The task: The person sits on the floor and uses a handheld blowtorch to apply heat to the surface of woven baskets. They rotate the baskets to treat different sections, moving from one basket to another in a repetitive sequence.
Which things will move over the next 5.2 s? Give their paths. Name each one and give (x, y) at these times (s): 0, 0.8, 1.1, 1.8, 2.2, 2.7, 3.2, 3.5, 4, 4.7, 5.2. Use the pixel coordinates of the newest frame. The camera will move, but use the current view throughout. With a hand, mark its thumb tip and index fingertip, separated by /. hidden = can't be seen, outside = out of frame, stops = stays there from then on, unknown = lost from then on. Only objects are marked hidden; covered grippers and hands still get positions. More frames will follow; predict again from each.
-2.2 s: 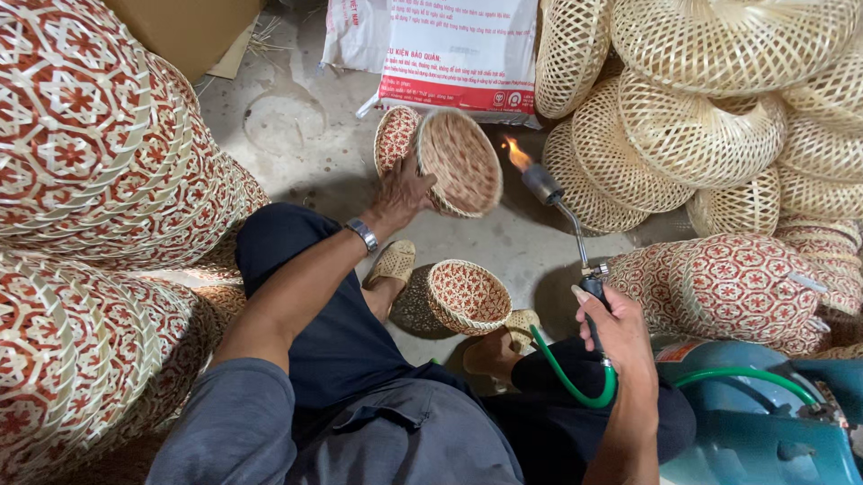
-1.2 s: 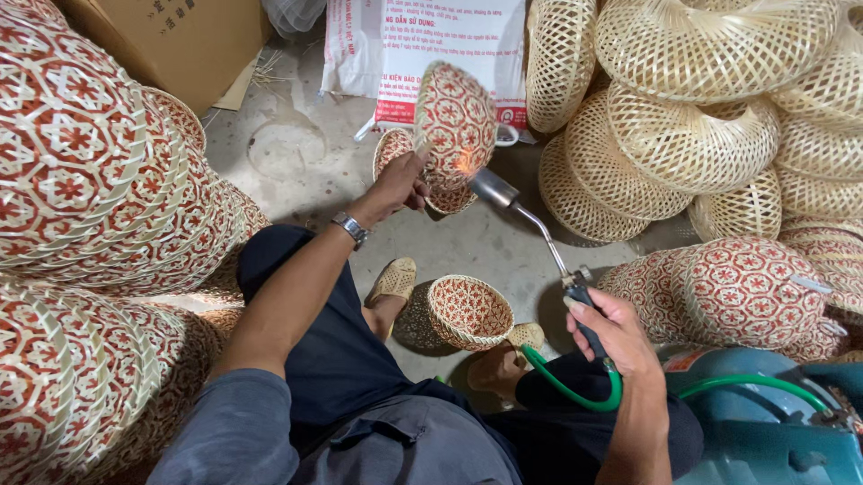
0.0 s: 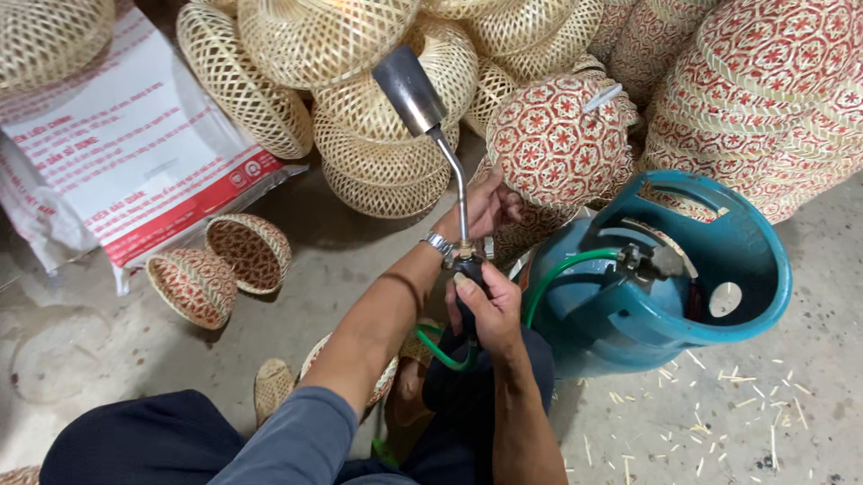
gas blowtorch with green hose: (461, 189) (461, 186) (430, 191) (369, 212) (313, 297) (300, 291) (301, 299) (289, 317) (315, 301) (287, 324) (314, 320)
red-patterned woven basket: (560, 140) (531, 178) stops
red-patterned woven basket: (337, 366) (345, 367) (332, 389) (327, 343) (170, 305) (118, 300) (109, 286) (111, 280) (102, 295) (153, 297) (126, 295)
left hand: (496, 166)/(513, 180) (369, 383)/(353, 359) (365, 398)/(367, 397) (342, 353)/(339, 350) (126, 280)/(140, 298) (21, 308)/(62, 290) (21, 315)/(60, 287) (31, 316)/(74, 283) (29, 303)/(67, 309) (109, 305)/(131, 291) (78, 314)/(100, 294)
right hand: (461, 279)/(453, 258) (455, 267)/(451, 256) (430, 268)/(428, 270) (382, 280)/(385, 290) (352, 341)/(366, 352) (346, 339)/(353, 348) (343, 345)/(355, 359) (330, 363)/(338, 375) (354, 343)/(367, 356) (334, 356)/(341, 361) (353, 349)/(359, 358)

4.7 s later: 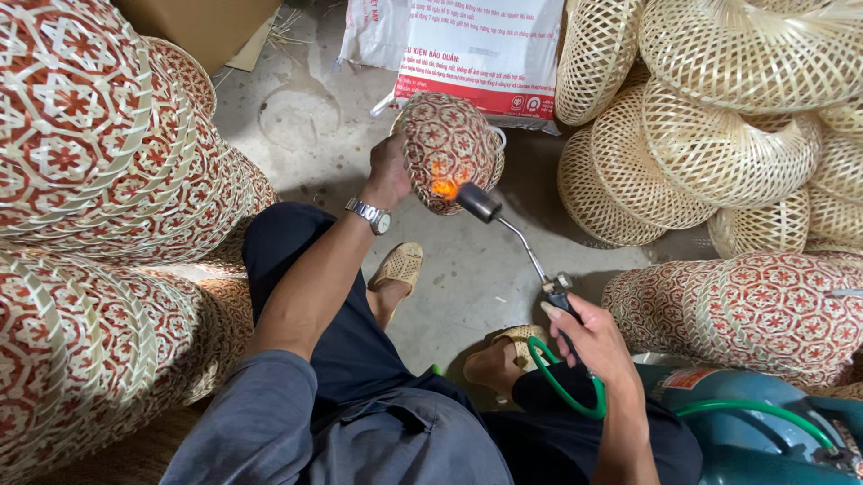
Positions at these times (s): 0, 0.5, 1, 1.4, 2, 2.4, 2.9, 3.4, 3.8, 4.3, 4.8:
gas blowtorch with green hose: (531, 255) (543, 267) (575, 227) (583, 253) (568, 234) (582, 229) (553, 200) (596, 199) (583, 217) (539, 237) (516, 223)
red-patterned woven basket: (446, 150) (446, 136) (449, 162) (455, 128) (461, 151) (441, 138) (480, 168) (499, 245) (489, 283) (483, 177) (499, 164)
left hand: (403, 127)/(417, 129) (392, 119)/(410, 116) (419, 143)/(422, 158) (384, 119)/(411, 113) (448, 181)/(450, 168) (446, 216)/(452, 213) (476, 247)/(475, 244) (525, 294)/(530, 253) (451, 236)/(464, 231) (436, 200)/(435, 190) (445, 193)/(441, 176)
right hand: (550, 310)/(546, 317) (557, 316)/(552, 326) (588, 274)/(579, 274) (600, 301)/(590, 305) (580, 294)/(577, 305) (588, 285)/(588, 294) (550, 252)/(554, 253) (559, 259)/(575, 263) (569, 275)/(584, 269) (539, 301)/(552, 301) (525, 276)/(537, 270)

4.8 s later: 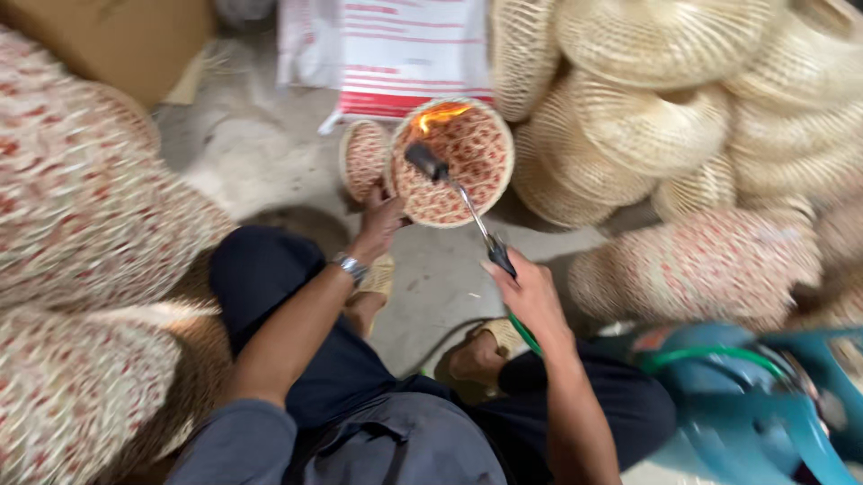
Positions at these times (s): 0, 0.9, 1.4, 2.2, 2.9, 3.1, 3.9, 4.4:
gas blowtorch with green hose: (475, 216) (482, 230) (461, 218) (527, 218) (512, 207) (521, 230) (604, 209) (662, 251)
red-patterned woven basket: (452, 162) (399, 109) (413, 122) (412, 122) (452, 162) (443, 152) (475, 220) (623, 97)
left hand: (404, 196)/(398, 180) (374, 173)/(360, 154) (381, 178)/(368, 166) (363, 152)/(354, 139) (399, 171)/(400, 171) (398, 173)/(394, 169) (438, 249)/(442, 236) (548, 158)/(552, 94)
right hand: (490, 266)/(501, 258) (499, 279)/(510, 275) (479, 264)/(489, 258) (531, 272)/(532, 271) (517, 263)/(517, 261) (520, 280)/(525, 282) (587, 268)/(583, 275) (631, 285)/(619, 296)

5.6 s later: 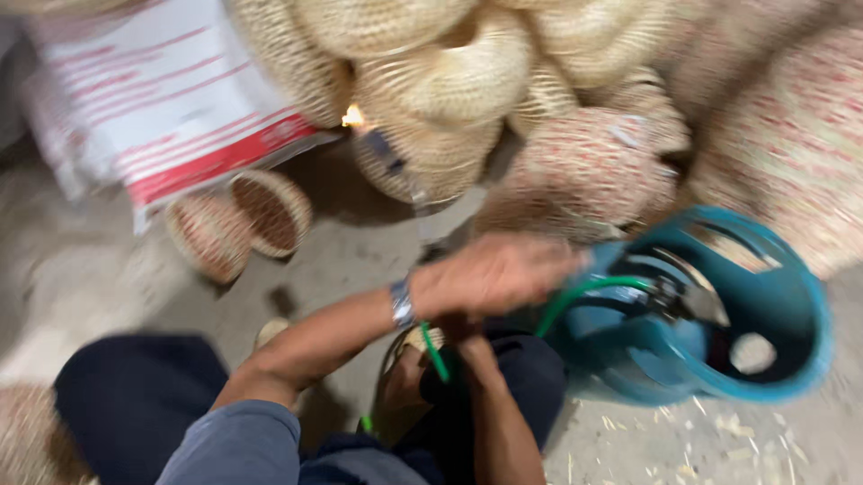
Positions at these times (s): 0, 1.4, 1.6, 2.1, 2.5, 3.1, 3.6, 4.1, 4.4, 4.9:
gas blowtorch with green hose: (418, 205) (330, 208) (335, 221) (310, 254) (315, 253) (310, 264) (318, 270) (332, 233) (295, 251) (316, 258)
red-patterned woven basket: (209, 234) (229, 273) (241, 274) (163, 217) (149, 224) (152, 201) (126, 196) (121, 244) (152, 245) (181, 226)
left hand: (538, 292)/(578, 259) (250, 269)/(236, 268) (228, 267)/(209, 256) (77, 201)/(107, 227) (42, 220)/(80, 215) (80, 241)/(108, 212) (25, 224)/(65, 202) (45, 212)/(78, 232) (110, 214)/(125, 238) (131, 235)/(155, 231)
right hand: (428, 279)/(429, 288) (337, 273)/(341, 268) (341, 281)/(349, 284) (346, 305)/(354, 316) (347, 306)/(361, 321) (343, 321)/(351, 332) (360, 319)/(369, 331) (369, 280)/(376, 290) (341, 293)/(350, 301) (349, 299)/(362, 308)

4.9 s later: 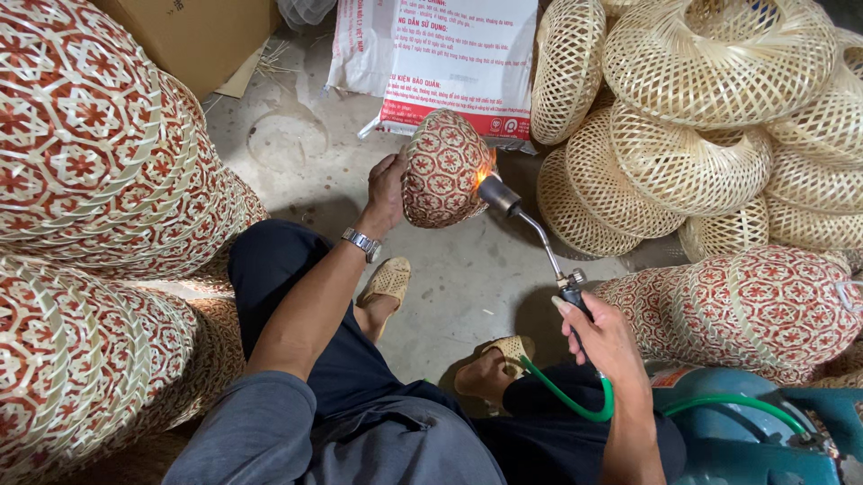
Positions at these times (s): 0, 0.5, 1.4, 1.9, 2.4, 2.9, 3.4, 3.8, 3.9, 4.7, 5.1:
gas blowtorch with green hose: (550, 255) (552, 252) (528, 259) (578, 244) (572, 233) (543, 206) (576, 187) (573, 190) (577, 193) (506, 229) (493, 226)
red-patterned woven basket: (445, 168) (435, 169) (424, 154) (439, 168) (431, 135) (460, 175) (478, 206) (489, 255) (483, 255) (465, 175) (459, 163)
left hand: (398, 153)/(413, 160) (382, 152)/(399, 148) (381, 150)/(393, 140) (402, 145)/(415, 143) (428, 204)/(435, 204) (453, 245)/(455, 243) (505, 285)/(514, 261) (445, 215)/(434, 202) (439, 221)/(429, 230) (420, 209)/(418, 192) (422, 205)/(407, 182)
right hand: (561, 302)/(560, 315) (563, 305)/(559, 318) (545, 308)/(543, 322) (592, 286)/(587, 296) (585, 280)/(584, 295) (545, 244)/(548, 261) (530, 236)/(546, 244) (547, 253)/(563, 259) (558, 248)/(565, 259) (508, 282)/(513, 274) (493, 268)/(501, 268)

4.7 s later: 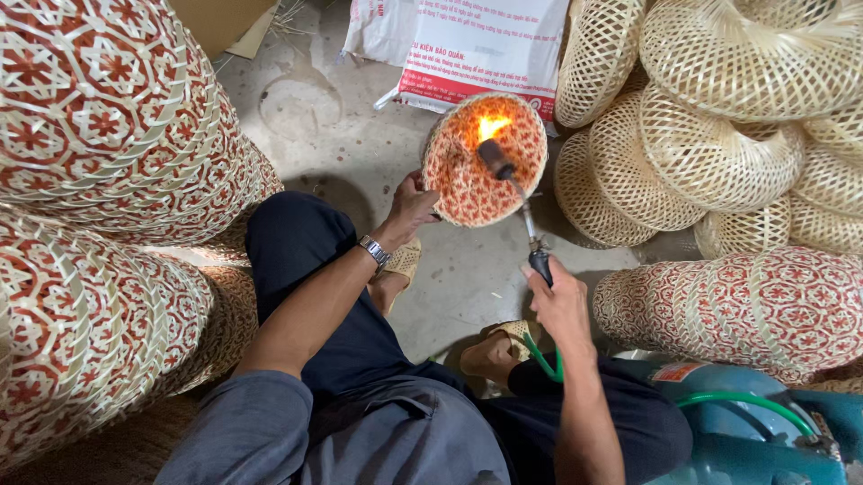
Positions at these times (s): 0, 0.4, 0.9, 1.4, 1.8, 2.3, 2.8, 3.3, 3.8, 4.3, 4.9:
gas blowtorch with green hose: (527, 220) (514, 215) (534, 221) (537, 231) (542, 224) (546, 215) (558, 225) (549, 205) (558, 213) (585, 206) (669, 225)
red-patterned woven basket: (485, 159) (481, 147) (457, 128) (444, 123) (442, 118) (447, 127) (452, 136) (480, 162) (483, 166) (460, 137) (475, 159)
left hand: (437, 192)/(434, 174) (440, 188)/(424, 163) (422, 183)/(405, 156) (418, 177)/(395, 153) (415, 171)/(393, 153) (417, 178)/(398, 156) (413, 173)/(405, 156) (430, 180)/(430, 169) (431, 184)/(433, 170) (424, 185)/(410, 158) (432, 187)/(414, 182)
right hand: (525, 274)/(530, 265) (511, 258)/(519, 259) (524, 268)/(533, 265) (537, 280)/(542, 276) (536, 284)/(540, 279) (541, 266)/(542, 263) (553, 275)/(553, 280) (540, 257)/(547, 257) (547, 265)/(554, 264) (576, 270)/(574, 260) (627, 283)/(624, 285)

